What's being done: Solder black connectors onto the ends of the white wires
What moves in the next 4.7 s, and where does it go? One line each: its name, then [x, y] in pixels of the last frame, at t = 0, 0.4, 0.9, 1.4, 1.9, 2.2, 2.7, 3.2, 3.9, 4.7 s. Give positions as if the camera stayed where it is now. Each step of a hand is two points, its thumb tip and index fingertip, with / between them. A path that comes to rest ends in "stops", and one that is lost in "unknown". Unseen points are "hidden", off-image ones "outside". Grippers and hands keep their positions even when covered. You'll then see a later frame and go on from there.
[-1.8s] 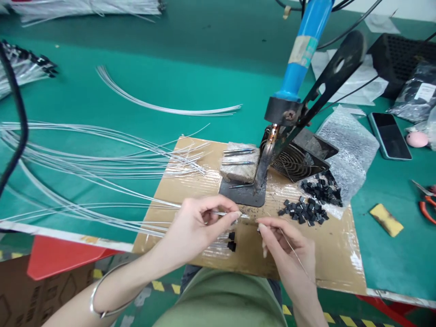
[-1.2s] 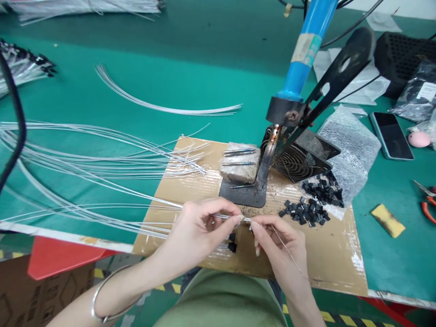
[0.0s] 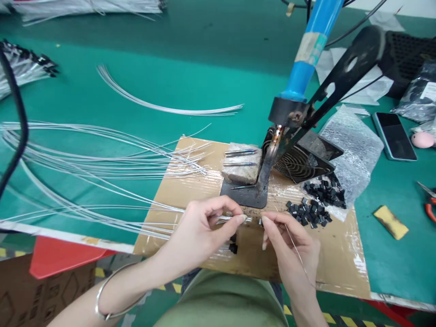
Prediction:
pair of white wires: [138, 196] [140, 194] [142, 193] [142, 194] [142, 192] [142, 192] [143, 190] [143, 188] [143, 185] [142, 181]
small black connector: [261, 221] [254, 219] [254, 219] [253, 219] [257, 216] [256, 211] [256, 206] [255, 202] [256, 199] [258, 195]
thin silver solder wire: [295, 247] [290, 249] [289, 248] [289, 248] [283, 239] [281, 234] [280, 241] [282, 238] [282, 237] [286, 236]
left hand: [243, 215]/[239, 223] [249, 218]/[244, 225] [251, 217]/[247, 226] [251, 217]/[247, 226] [251, 212]/[246, 220] [248, 209]/[245, 215] [246, 204]/[245, 210] [246, 201]/[245, 207] [248, 197]/[247, 205] [250, 192]/[250, 199]
right hand: [264, 217]/[260, 218] [258, 218]/[253, 217] [258, 217]/[254, 219] [258, 217]/[255, 219] [287, 218]/[272, 202] [279, 222]/[275, 237] [267, 224]/[267, 236] [269, 218]/[267, 231] [269, 213]/[267, 227] [271, 210]/[271, 223]

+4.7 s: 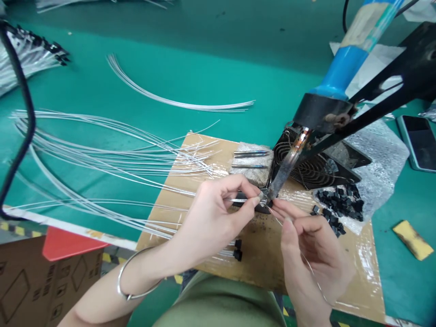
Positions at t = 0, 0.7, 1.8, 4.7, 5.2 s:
right hand: [283, 220]/[283, 235] [285, 221]/[283, 237] [281, 222]/[282, 235] [274, 223]/[277, 232] [276, 223]/[276, 231]

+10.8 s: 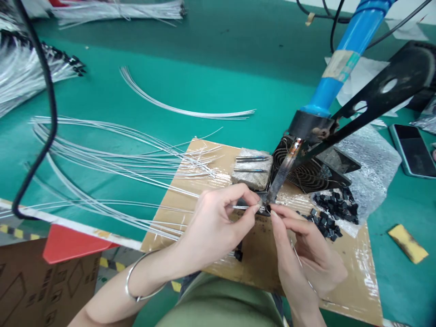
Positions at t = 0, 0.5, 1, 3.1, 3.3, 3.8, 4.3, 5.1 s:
pair of white wires: [154, 183] [154, 182] [153, 184] [154, 185] [153, 188] [157, 194] [154, 196] [155, 205]
small black connector: [268, 208] [268, 208] [268, 208] [266, 210] [264, 215] [261, 228] [256, 229] [256, 231]
thin silver solder wire: hidden hidden hidden hidden [304, 257] [294, 262] [289, 262] [289, 266]
left hand: [254, 206]/[257, 212] [254, 206]/[258, 214] [256, 205]/[255, 211] [253, 207]/[254, 214] [246, 213]/[249, 221] [244, 223]/[246, 231] [238, 223]/[237, 229] [237, 231]/[239, 235]

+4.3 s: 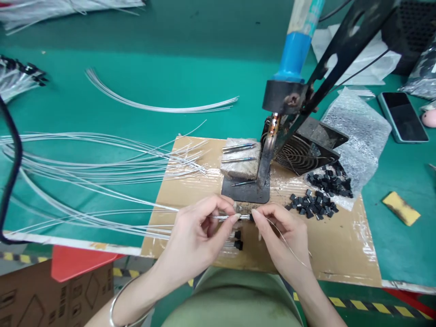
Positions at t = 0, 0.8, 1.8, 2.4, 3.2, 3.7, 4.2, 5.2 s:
pair of white wires: [138, 200] [140, 209] [135, 195] [137, 186] [141, 181] stops
small black connector: [251, 217] [252, 219] [247, 217] [250, 197] [258, 194] stops
thin silver solder wire: [286, 243] [287, 247] [297, 246] [298, 243] stops
left hand: [233, 214]/[232, 220] [233, 222]/[236, 225] [229, 216]/[233, 221] [239, 196]/[236, 205] [248, 193]/[246, 199] [250, 190]/[248, 198] stops
right hand: [255, 211]/[253, 224] [258, 213]/[254, 222] [274, 214]/[260, 226] [275, 211]/[263, 223] [274, 210]/[262, 223] [274, 210]/[264, 225] [273, 210]/[264, 226] [274, 210]/[262, 222]

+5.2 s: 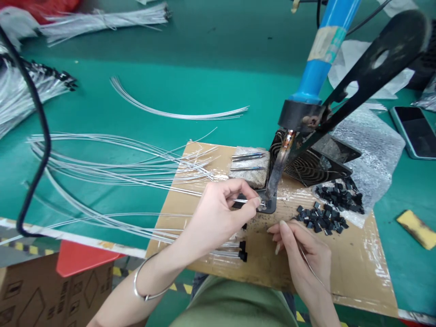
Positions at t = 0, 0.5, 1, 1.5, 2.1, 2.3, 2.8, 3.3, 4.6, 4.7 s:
pair of white wires: [154, 186] [154, 186] [136, 204] [143, 177] [161, 186] [162, 191] [165, 189] [168, 190] [130, 194] [130, 203]
small black connector: [267, 204] [268, 205] [248, 202] [239, 194] [258, 220] [261, 219] [266, 217] [268, 214] [242, 246] [242, 245]
thin silver solder wire: [305, 257] [305, 258] [305, 258] [308, 262] [306, 270] [304, 264] [310, 263] [307, 264] [279, 276] [279, 276]
left hand: [259, 201]/[255, 210] [259, 200]/[255, 209] [231, 206]/[236, 211] [214, 199]/[219, 204] [256, 218]/[247, 225] [258, 216]/[249, 224] [261, 214]/[254, 224] [264, 213]/[259, 222] [208, 209]/[213, 214] [211, 213]/[215, 219]
right hand: [281, 222]/[268, 233] [281, 222]/[269, 236] [281, 224]/[270, 238] [285, 224]/[271, 236] [311, 232]/[301, 215] [307, 230]/[300, 221] [291, 226]/[290, 238] [288, 228]/[288, 244] [249, 242]/[247, 246] [249, 242]/[248, 246]

